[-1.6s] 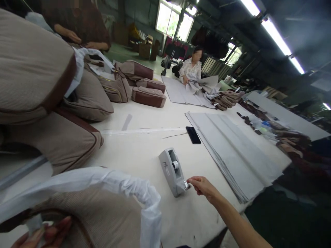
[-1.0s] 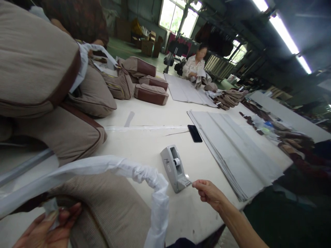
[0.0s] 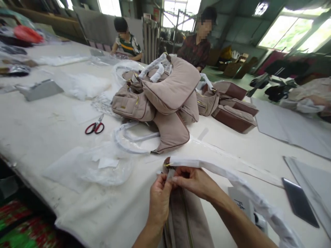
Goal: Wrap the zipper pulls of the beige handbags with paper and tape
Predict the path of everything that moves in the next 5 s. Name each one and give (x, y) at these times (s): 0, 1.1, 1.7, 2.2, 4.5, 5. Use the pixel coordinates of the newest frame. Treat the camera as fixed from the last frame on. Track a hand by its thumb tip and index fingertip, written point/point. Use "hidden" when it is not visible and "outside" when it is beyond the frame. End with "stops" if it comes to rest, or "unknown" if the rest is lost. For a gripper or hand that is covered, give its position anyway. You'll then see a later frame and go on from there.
beige handbag with wrapped handle: (186, 217) (183, 218) (181, 218) (175, 214) (176, 195) (185, 131)
small white wrapping paper: (170, 176) (164, 182) (167, 177) (163, 181) (157, 179) hidden
piece of clear tape: (172, 179) (165, 178) (167, 178) (163, 179) hidden hidden
left hand: (173, 177)/(173, 177) (165, 180)/(163, 177) (168, 181)/(160, 181) (166, 180)/(161, 181) (146, 184)/(150, 176) unknown

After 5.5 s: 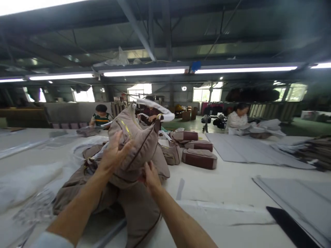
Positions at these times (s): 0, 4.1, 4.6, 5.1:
beige handbag with wrapped handle: (133, 148) (157, 136) stops
beige handbag with wrapped handle: hidden (225, 172) outside outside
right hand: (146, 167)/(146, 161) (204, 140)/(206, 139) (148, 219)/(150, 217) outside

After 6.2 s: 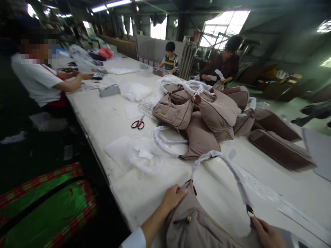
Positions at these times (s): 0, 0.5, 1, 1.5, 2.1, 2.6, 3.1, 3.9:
beige handbag with wrapped handle: (207, 227) (208, 228) (209, 228) (209, 228) (243, 243) (237, 238) (231, 232) (230, 230)
small white wrapping paper: (145, 154) (147, 155) (152, 157) (219, 233) (226, 225) outside (206, 245) (207, 247)
left hand: (187, 189)/(183, 193) (149, 157)/(150, 154) (149, 154)/(150, 155) (199, 206)/(202, 207) (205, 226)/(200, 227) (211, 229)/(200, 231) (210, 228)/(199, 227) (210, 225)/(200, 227)

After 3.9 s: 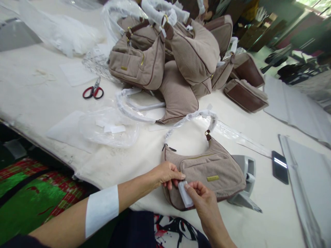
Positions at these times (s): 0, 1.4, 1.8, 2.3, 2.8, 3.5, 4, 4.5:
beige handbag with wrapped handle: (205, 174) (206, 199) (206, 199) (208, 196) (208, 197) (209, 197) (206, 196) (205, 197)
small white wrapping paper: (186, 194) (170, 180) (170, 177) (173, 171) (171, 173) (169, 173) stops
left hand: (188, 175)/(179, 179) (176, 174)/(171, 175) (176, 169)/(174, 164) (175, 170)/(172, 172) (172, 172)/(170, 175) (170, 175)/(168, 175) (167, 175)/(167, 177) (167, 175)/(165, 175)
right hand: (185, 183)/(188, 191) (181, 172)/(189, 170) (176, 171)/(176, 176) (177, 173)/(176, 176) (175, 174)/(174, 177) (172, 175)/(174, 179) (171, 176)/(170, 177) (171, 175)/(170, 178)

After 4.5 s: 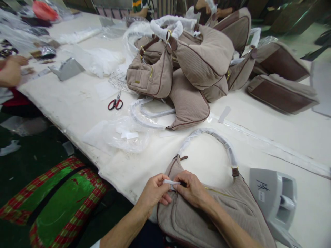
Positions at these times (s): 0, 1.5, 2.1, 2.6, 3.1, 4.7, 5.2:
beige handbag with wrapped handle: (212, 217) (215, 216) (219, 217) (222, 218) (222, 219) hidden hidden
small white wrapping paper: (171, 183) (167, 189) (170, 193) (170, 194) (167, 195) hidden hidden
piece of clear tape: hidden hidden hidden hidden hidden (304, 240) outside
left hand: (172, 185)/(171, 184) (170, 192)/(171, 188) (175, 197)/(171, 199) (174, 197)/(171, 200) (171, 185)/(172, 201) unknown
right hand: (177, 185)/(175, 188) (176, 196)/(172, 197) (178, 199)/(173, 198) (174, 196)/(175, 199) (174, 198)/(175, 198) outside outside

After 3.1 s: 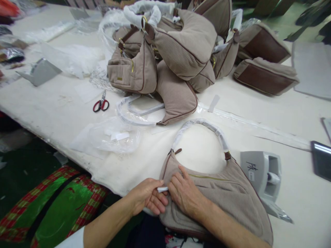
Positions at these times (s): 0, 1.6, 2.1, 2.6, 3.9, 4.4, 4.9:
beige handbag with wrapped handle: (215, 203) hidden hidden (207, 202) (204, 199) (207, 198) (208, 196)
small white wrapping paper: (162, 189) hidden hidden (169, 192) (166, 195) (163, 201) (165, 194)
piece of clear tape: hidden (288, 209) (286, 224) (304, 238) (169, 194) (165, 199) (165, 193)
right hand: (169, 191)/(170, 191) (298, 215)/(299, 221) (290, 227)/(296, 234) (303, 237)/(306, 246) (172, 193)/(176, 202) (165, 197)/(169, 198) (174, 192)/(167, 186)

